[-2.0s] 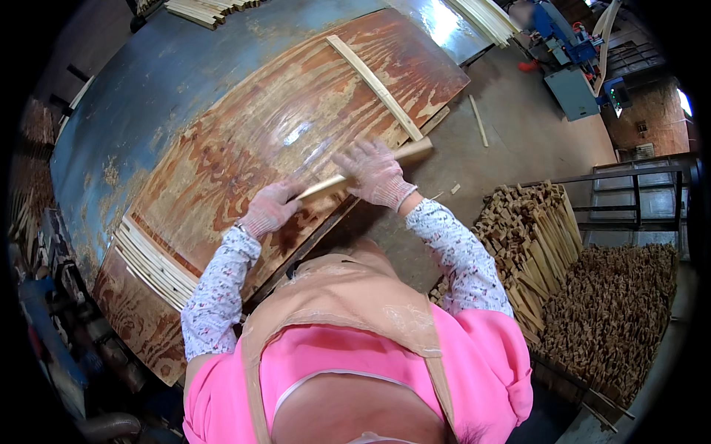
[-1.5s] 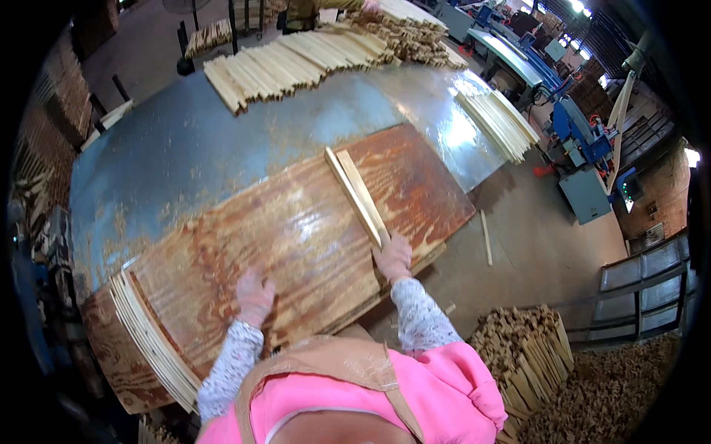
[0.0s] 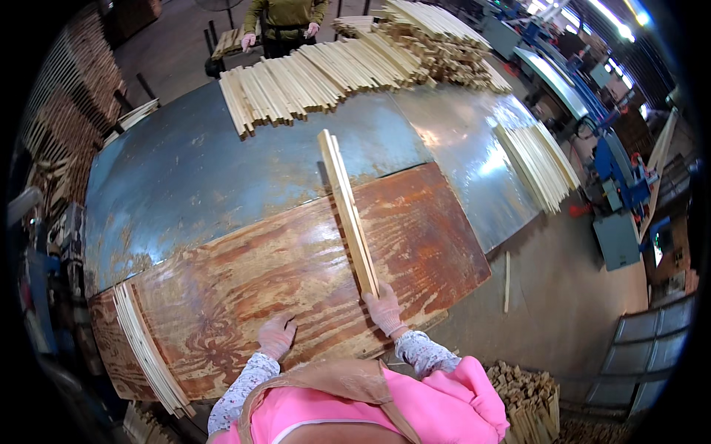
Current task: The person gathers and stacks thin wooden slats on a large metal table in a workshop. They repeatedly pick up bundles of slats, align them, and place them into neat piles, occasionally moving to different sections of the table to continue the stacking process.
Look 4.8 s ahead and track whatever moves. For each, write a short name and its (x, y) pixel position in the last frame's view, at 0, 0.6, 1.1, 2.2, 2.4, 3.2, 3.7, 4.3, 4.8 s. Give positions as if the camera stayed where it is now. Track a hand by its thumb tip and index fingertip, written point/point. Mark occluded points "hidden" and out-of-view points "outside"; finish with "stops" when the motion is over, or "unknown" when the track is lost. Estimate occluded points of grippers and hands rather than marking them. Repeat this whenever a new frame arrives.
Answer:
single wooden slat: (344, 213) (302, 113) (306, 74) hidden hidden hidden hidden hidden hidden
flat pale wooden slat: (353, 215) (307, 112) (310, 72) hidden hidden hidden hidden hidden hidden
small bundle of wooden slats: (146, 353) (146, 353) (146, 353) (132, 331) (138, 335) (141, 196) (158, 153) stops
left hand: (294, 323)/(290, 316) (255, 318)/(237, 303) (257, 318)/(240, 310) (174, 370)/(144, 373) (180, 383)/(152, 378) (157, 226)/(139, 219) (166, 173)/(149, 166) (169, 182)/(171, 174) (176, 185)/(170, 180)
right hand: (364, 292)/(373, 283) (313, 158)/(320, 161) (312, 108)/(321, 109) (273, 275)/(270, 256) (273, 275)/(272, 258) (274, 281)/(272, 264) (266, 280)/(269, 266) stops

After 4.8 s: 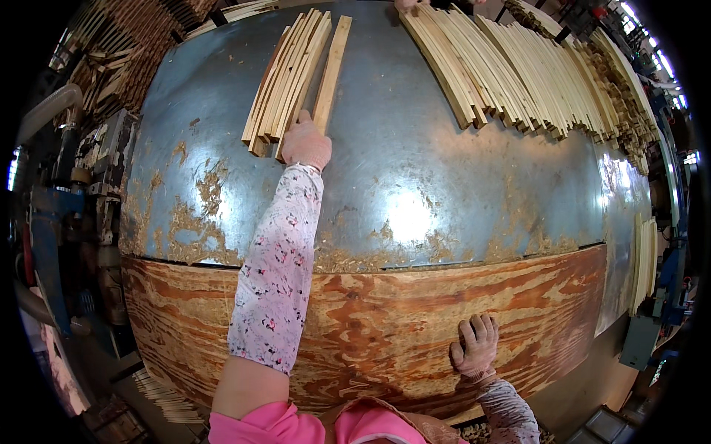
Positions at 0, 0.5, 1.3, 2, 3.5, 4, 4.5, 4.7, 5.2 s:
large bundle of wooden slats: (169, 398) (169, 398) (169, 398) (169, 398) (169, 398) (166, 387) (165, 391) (163, 395) (155, 388)
left hand: (319, 137)/(305, 123) (304, 130)/(294, 125) (321, 428)/(311, 417) outside outside (184, 411)/(196, 419) (192, 414)/(201, 413) (188, 415)/(196, 411) (173, 402)/(180, 397)
right hand: (457, 341)/(465, 322) (458, 340)/(466, 323) (459, 318)/(468, 297) outside/(221, 442) (199, 405)/(208, 398) (212, 403)/(216, 401) (193, 416)/(188, 405) (188, 414)/(186, 404) (163, 390)/(163, 384)

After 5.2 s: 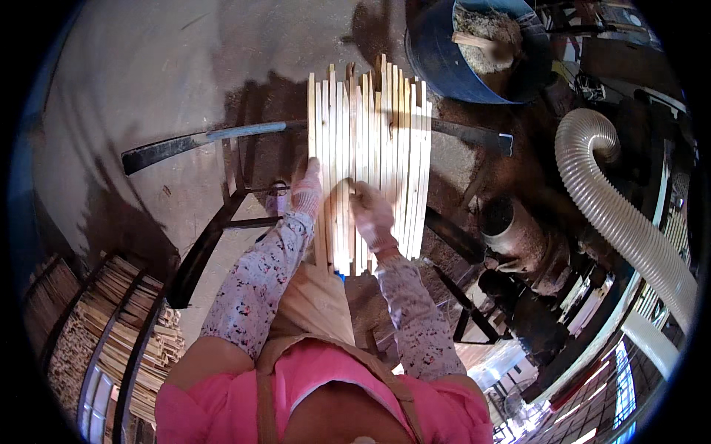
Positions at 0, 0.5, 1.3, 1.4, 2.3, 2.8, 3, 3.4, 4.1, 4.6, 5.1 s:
large bundle of wooden slats: (367, 172) (366, 170) (360, 136) (355, 116) (290, 116) (318, 98) (390, 81) (467, 11) outside outside outside
left hand: (310, 158)/(308, 160) (298, 175)/(297, 176) (258, 165)/(277, 149) (249, 158)/(270, 138) (187, 183)/(217, 137) (201, 172)/(234, 124) (262, 115)/(307, 83) outside outside unknown
right hand: (355, 192)/(361, 182) (404, 179)/(411, 162) (466, 140)/(432, 123) (473, 130)/(432, 102) (439, 112)/(385, 93) (465, 135)/(414, 111) (495, 125)/(474, 111) (552, 46)/(529, 32) outside outside outside

